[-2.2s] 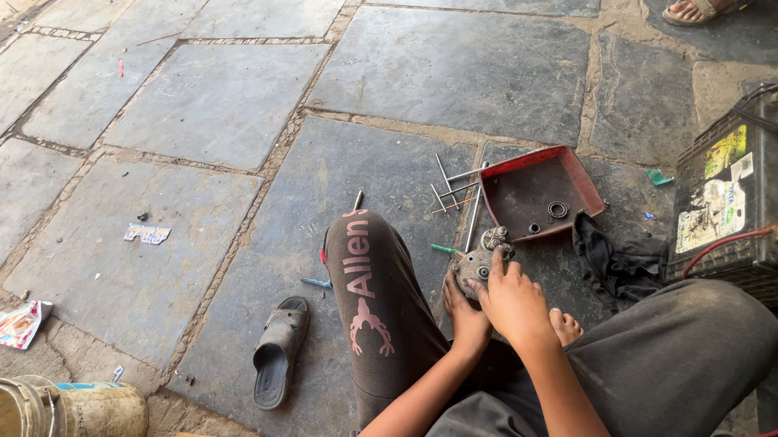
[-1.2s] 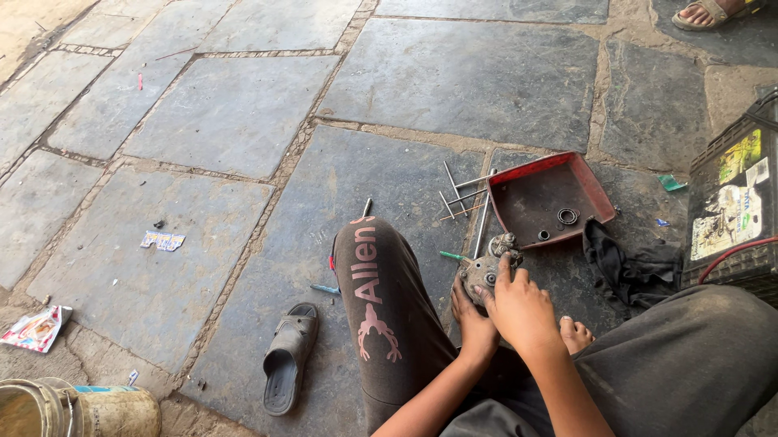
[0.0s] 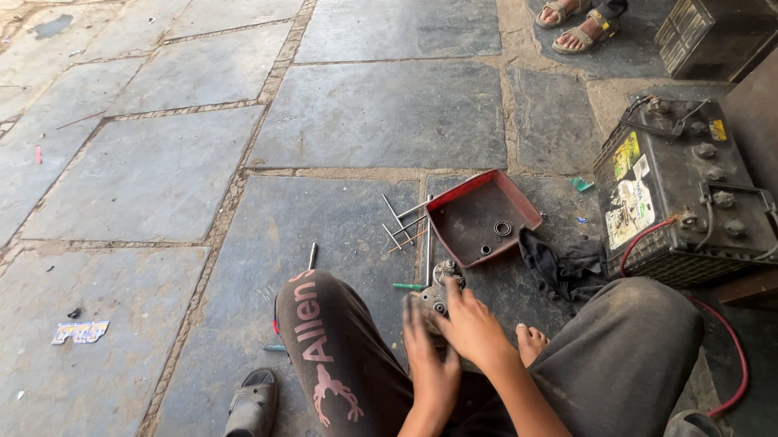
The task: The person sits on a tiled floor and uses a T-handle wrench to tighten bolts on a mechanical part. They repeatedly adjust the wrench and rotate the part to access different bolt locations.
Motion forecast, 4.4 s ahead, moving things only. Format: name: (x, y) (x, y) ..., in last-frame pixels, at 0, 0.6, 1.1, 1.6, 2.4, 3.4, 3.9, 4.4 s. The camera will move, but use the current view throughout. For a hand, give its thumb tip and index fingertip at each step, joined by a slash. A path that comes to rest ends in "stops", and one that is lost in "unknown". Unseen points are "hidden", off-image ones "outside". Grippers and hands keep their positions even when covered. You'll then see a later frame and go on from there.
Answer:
blue T-handle wrench: (277, 348) (277, 348) (277, 348) (287, 307) (372, 240) (494, 222) (482, 166) (541, 224)
left hand: (452, 338)/(418, 301) (319, 348)/(304, 325) (325, 351)/(321, 331) (307, 346)/(307, 341) (234, 186)/(281, 177) (499, 244)/(488, 211) (407, 235)/(384, 208) (536, 232)/(542, 193)
right hand: (427, 309)/(452, 274) (431, 287)/(462, 254) (436, 285)/(464, 254) (433, 287)/(462, 254) (398, 264)/(411, 226) (496, 255)/(482, 255) (517, 303)/(508, 229) (489, 273)/(462, 259)

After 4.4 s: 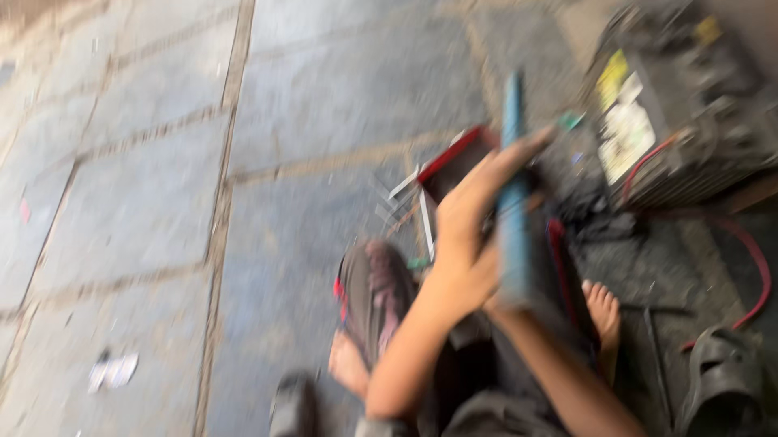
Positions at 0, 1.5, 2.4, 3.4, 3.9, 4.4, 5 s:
blue T-handle wrench: (513, 206) (434, 210) (399, 232) (514, 290) (487, 169) (473, 172) (441, 240)
left hand: (520, 200)/(517, 159) (445, 227)/(410, 220) (351, 244)/(392, 204) (500, 286)/(501, 288) (475, 228)/(482, 215) (475, 208)/(497, 200) (439, 233)/(464, 251)
right hand: (486, 241)/(458, 231) (601, 240)/(601, 181) (396, 164)/(365, 114) (419, 187)/(390, 122) (493, 289)/(461, 200) unknown

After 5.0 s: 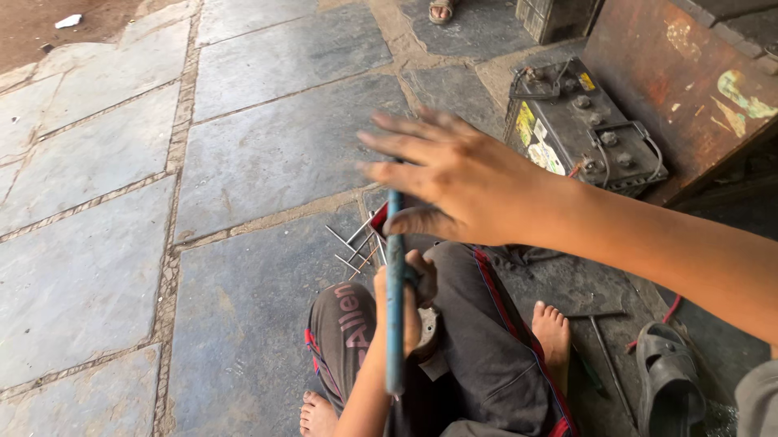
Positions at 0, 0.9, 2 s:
blue T-handle wrench: (399, 277) (409, 239) (467, 271)
left hand: (396, 270)/(422, 285) (395, 254)/(420, 265) (456, 287)/(460, 288)
right hand: (402, 250)/(381, 181) (541, 292)/(546, 300) (451, 225)/(432, 199)

